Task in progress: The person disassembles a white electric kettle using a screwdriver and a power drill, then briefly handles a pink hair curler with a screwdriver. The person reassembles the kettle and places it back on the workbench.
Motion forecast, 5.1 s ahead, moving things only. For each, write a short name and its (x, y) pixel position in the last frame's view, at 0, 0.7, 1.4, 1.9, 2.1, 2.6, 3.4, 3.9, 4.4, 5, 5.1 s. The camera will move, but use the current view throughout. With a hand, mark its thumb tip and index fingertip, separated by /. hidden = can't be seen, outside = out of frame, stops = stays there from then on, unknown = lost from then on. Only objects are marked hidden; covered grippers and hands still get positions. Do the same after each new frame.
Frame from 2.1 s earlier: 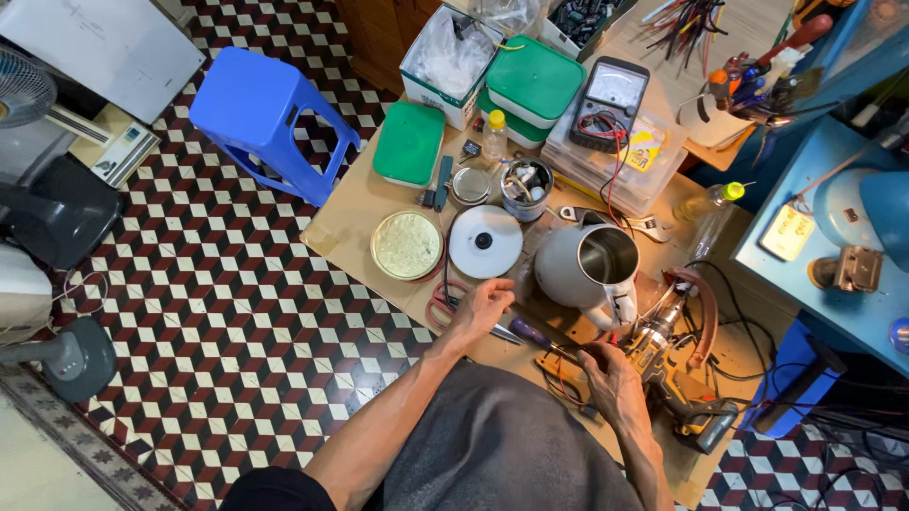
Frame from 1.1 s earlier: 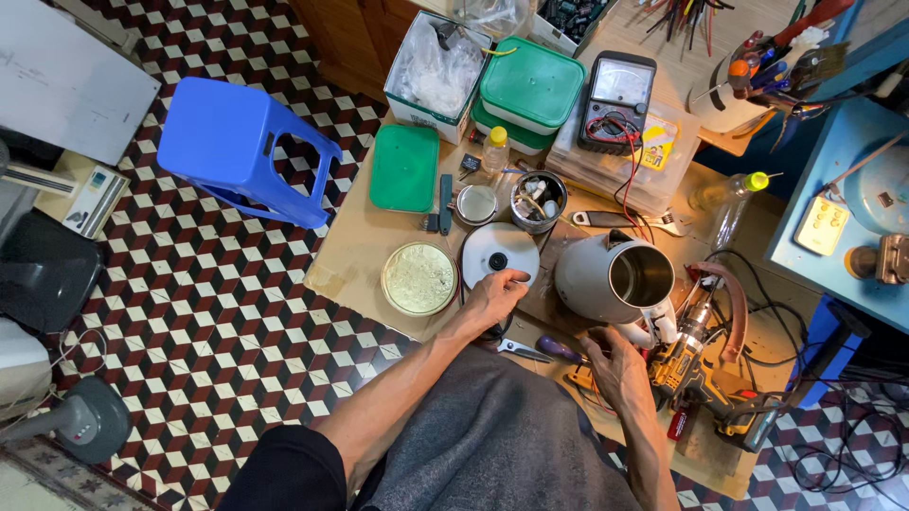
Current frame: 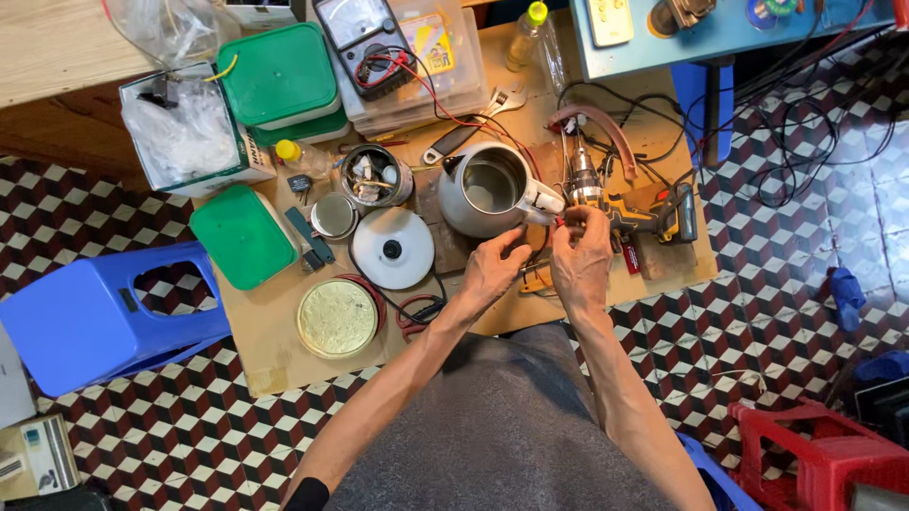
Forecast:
white electric kettle: (487, 190) (479, 185) (474, 162) (494, 172) (495, 172) (485, 169) (491, 178) stops
small white plastic switch cover: (548, 204) (541, 197) hidden hidden hidden hidden (584, 177) (582, 164) (583, 149) (664, 33) (656, 29)
left hand: (526, 247)/(519, 228) (529, 191)/(530, 210) (509, 163)/(513, 178) (475, 152)/(483, 166) (477, 151)/(486, 165) (509, 160)/(509, 171) (515, 190)/(534, 192) (533, 182)/(543, 193) (530, 181)/(539, 192) (528, 185)/(535, 201) (528, 186)/(534, 202)
right hand: (562, 228)/(574, 210) (542, 224)/(547, 195) (531, 203)/(538, 180) (523, 205)/(528, 173) (531, 207)/(537, 175) (542, 214)/(544, 177) (567, 198)/(567, 184) (560, 185)/(557, 186) (552, 191)/(552, 182) (639, 61)/(636, 63) (633, 51)/(632, 55)

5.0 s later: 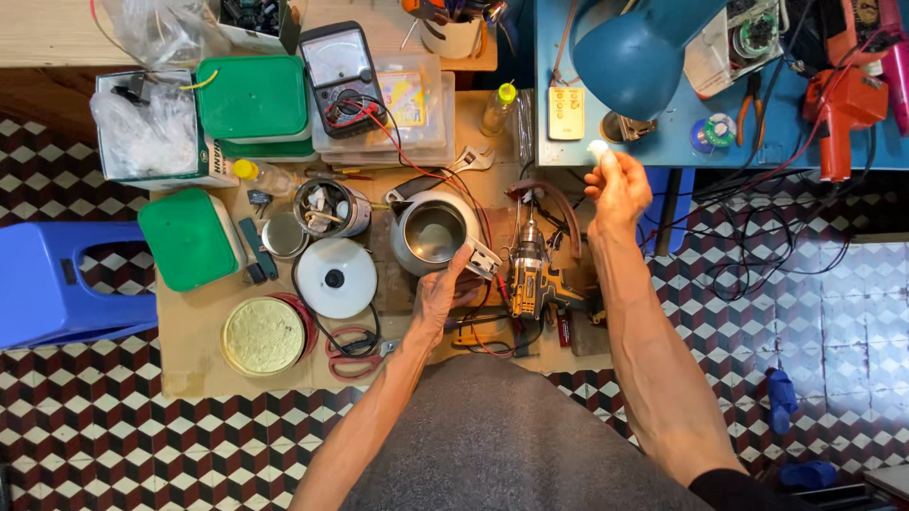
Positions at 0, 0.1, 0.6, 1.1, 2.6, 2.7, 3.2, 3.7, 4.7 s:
white electric kettle: (436, 233) (436, 232) (421, 238) (439, 233) (429, 235) (428, 235) (428, 231) (425, 227) (454, 244)
left hand: (464, 254)/(477, 266) (464, 254)/(477, 267) (481, 276)/(478, 267) (427, 243)/(447, 241) (403, 228)/(420, 229) (400, 225)/(419, 230) (405, 220)/(423, 218) (419, 225)/(428, 223) (406, 218)/(418, 213)
right hand: (607, 155)/(606, 155) (607, 143)/(607, 145) (562, 219)/(561, 209) (476, 286)/(481, 251) (448, 283)/(457, 249) (447, 284)/(454, 249) (456, 282)/(465, 246) (488, 270)/(495, 235) (501, 269)/(519, 232)

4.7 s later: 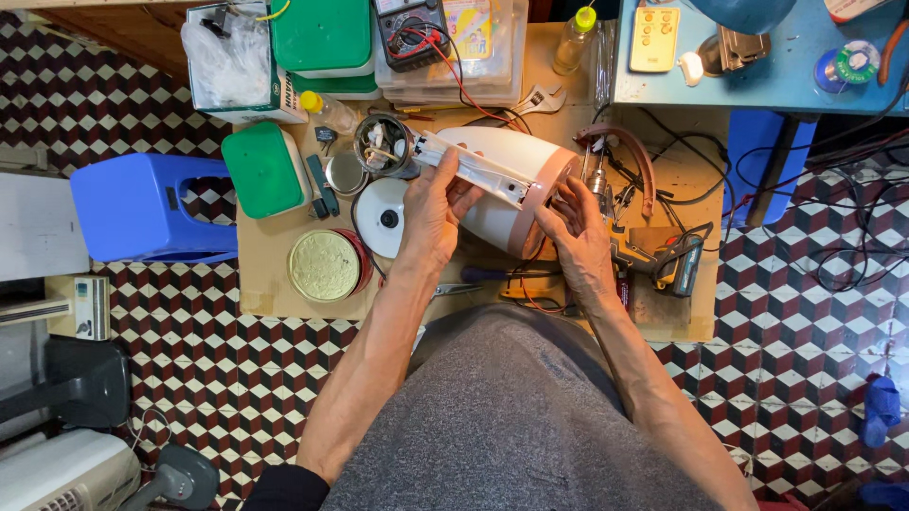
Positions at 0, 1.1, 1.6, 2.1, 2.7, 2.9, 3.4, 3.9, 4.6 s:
white electric kettle: (497, 185) (489, 187) (477, 201) (474, 193) (474, 177) (472, 173) stops
purple-handled screwdriver: (489, 274) (489, 274) (489, 274) (489, 274) (489, 274) (489, 274) (514, 268) (553, 259) (581, 211)
left hand: (449, 153)/(462, 151) (483, 178)/(490, 171) (471, 195)/(465, 190) (475, 193)/(462, 184) (487, 172)/(486, 169) (479, 174)/(480, 171) (502, 185)/(502, 189) (486, 175)/(487, 188) (487, 168)/(491, 177)
right hand: (543, 214)/(570, 179) (539, 214)/(549, 196) (523, 205)/(520, 196) (522, 207)/(517, 194) (650, 276)/(638, 289) (595, 304)/(596, 303) (493, 291)/(486, 278) (544, 272)/(554, 247) (567, 213)/(601, 191)

